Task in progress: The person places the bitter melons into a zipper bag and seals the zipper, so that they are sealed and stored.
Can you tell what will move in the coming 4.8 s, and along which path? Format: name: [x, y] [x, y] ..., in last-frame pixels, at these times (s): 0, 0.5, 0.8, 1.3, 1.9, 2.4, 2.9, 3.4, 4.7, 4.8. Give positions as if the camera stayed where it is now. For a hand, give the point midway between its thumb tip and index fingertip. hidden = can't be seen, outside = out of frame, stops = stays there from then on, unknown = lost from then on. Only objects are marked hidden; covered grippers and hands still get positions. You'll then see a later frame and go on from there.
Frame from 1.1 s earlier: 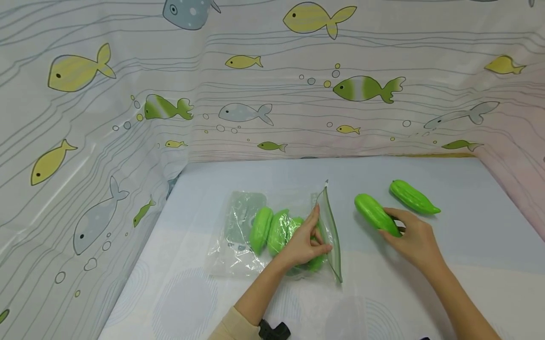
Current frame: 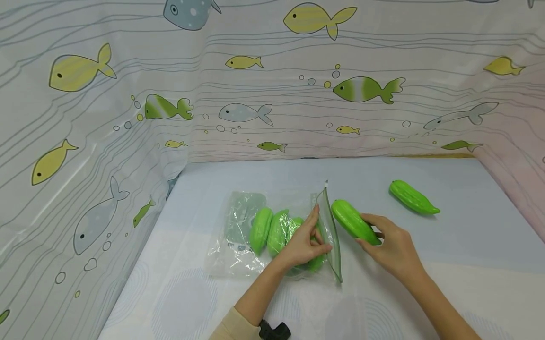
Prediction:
green bitter melon: [354, 222] [346, 225] [343, 230] [342, 233] [336, 239] [335, 240] [331, 244] [319, 248] [316, 252] [316, 252]
green bitter melon: [261, 230] [261, 230] [261, 230] [261, 230] [257, 229] [256, 229] [249, 229] [241, 230] stops
green bitter melon: [278, 232] [278, 232] [278, 232] [278, 232] [274, 234] [272, 233] [265, 234] [258, 233] stops
green bitter melon: [295, 238] [295, 238] [295, 238] [295, 238] [292, 239] [290, 239] [282, 240] [276, 240] stops
green bitter melon: [314, 251] [314, 251] [314, 251] [314, 251] [315, 252] [313, 252] [303, 249] [295, 244] stops
right hand: [357, 231] [349, 235] [345, 239] [344, 242] [335, 242] [334, 239] [330, 241] [329, 239] [340, 238] [341, 237]

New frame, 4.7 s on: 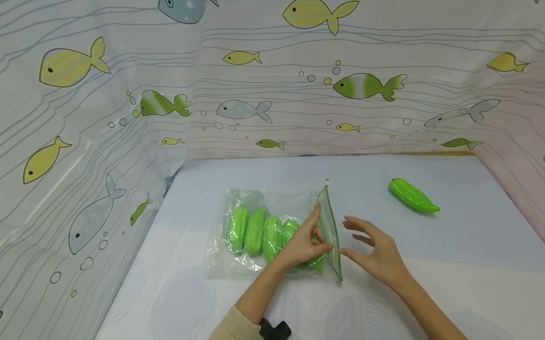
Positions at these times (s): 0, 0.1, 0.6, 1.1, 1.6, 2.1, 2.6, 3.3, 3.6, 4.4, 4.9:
right hand: [339, 237] [341, 237] [347, 233] [356, 232] [364, 229] [369, 229] [375, 229] [384, 225] [390, 223] [408, 215] [411, 213]

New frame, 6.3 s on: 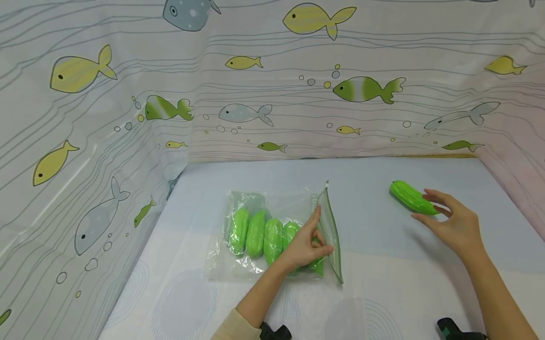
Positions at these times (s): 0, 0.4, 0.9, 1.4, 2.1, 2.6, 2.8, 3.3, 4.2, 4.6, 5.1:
green bitter melon: [413, 197] [413, 197] [413, 197] [413, 197] [413, 197] [413, 198] [413, 198] [415, 198] [411, 204] [408, 204] [397, 202]
right hand: [418, 206] [417, 205] [415, 204] [415, 202] [416, 199] [415, 202] [415, 203] [419, 203] [416, 211] [413, 211] [402, 210]

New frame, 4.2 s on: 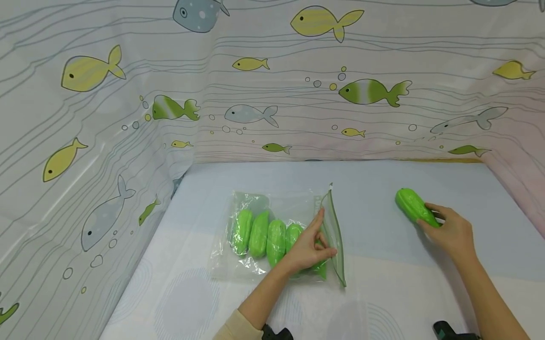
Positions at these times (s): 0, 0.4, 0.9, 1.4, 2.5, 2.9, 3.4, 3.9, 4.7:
green bitter melon: [416, 208] [414, 207] [402, 205] [387, 207] [372, 213] [367, 215] [361, 220] [356, 223] [343, 237]
right hand: [420, 215] [418, 214] [407, 213] [392, 218] [378, 225] [373, 227] [366, 231] [360, 234] [343, 246]

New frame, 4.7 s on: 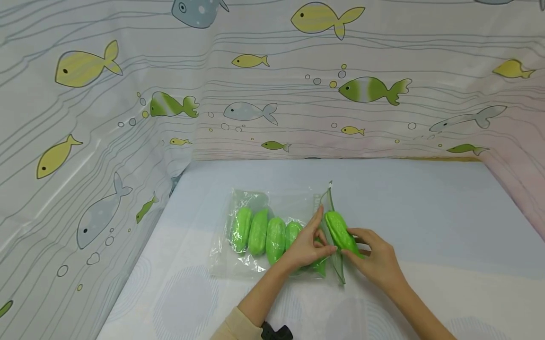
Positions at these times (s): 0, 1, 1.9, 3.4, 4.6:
green bitter melon: [318, 252] [313, 251] [302, 249] stops
green bitter melon: [342, 235] [334, 242] [325, 246] stops
green bitter melon: [258, 232] [253, 233] [246, 233] stops
green bitter melon: [275, 241] [271, 241] [263, 242] stops
green bitter melon: [294, 244] [289, 244] [282, 245] stops
left hand: [325, 227] [326, 225] [331, 223] [323, 214] [323, 229]
right hand: [343, 244] [336, 240] [338, 237] [338, 245] [335, 254]

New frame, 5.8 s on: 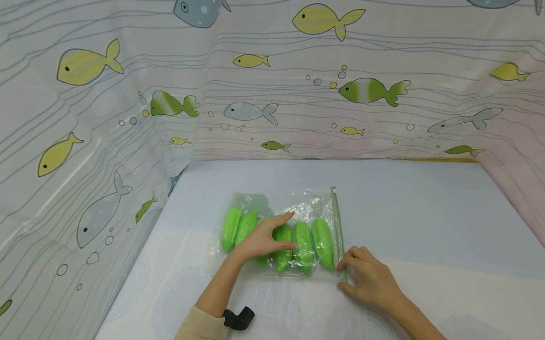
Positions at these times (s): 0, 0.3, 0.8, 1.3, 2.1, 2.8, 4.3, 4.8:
clear zipper bag: [279, 233] [279, 232] [279, 233] [281, 236] [300, 241] [303, 242] [315, 246] [319, 250]
green bitter melon: [303, 247] [305, 244] [307, 242] [310, 242] [332, 241] [337, 236] [343, 233] [348, 231]
green bitter melon: [323, 243] [323, 238] [326, 235] [328, 233] [349, 230] [350, 223] [353, 218] [354, 214]
green bitter melon: [231, 230] [231, 231] [230, 236] [231, 241] [256, 264] [265, 270] [275, 278] [291, 291]
green bitter melon: [246, 231] [246, 233] [247, 236] [248, 241] [273, 256] [283, 262] [296, 270] [309, 277]
green bitter melon: [262, 242] [264, 242] [266, 246] [269, 250] [292, 254] [301, 256] [315, 261] [326, 264]
green bitter melon: [283, 246] [285, 246] [288, 247] [291, 248] [313, 250] [320, 248] [331, 248] [339, 248]
left hand: [291, 230] [291, 233] [292, 237] [287, 239] [276, 237] [276, 250] [257, 240] [264, 254]
right hand: [335, 283] [341, 277] [347, 272] [350, 268] [377, 265] [380, 244] [371, 249] [373, 242]

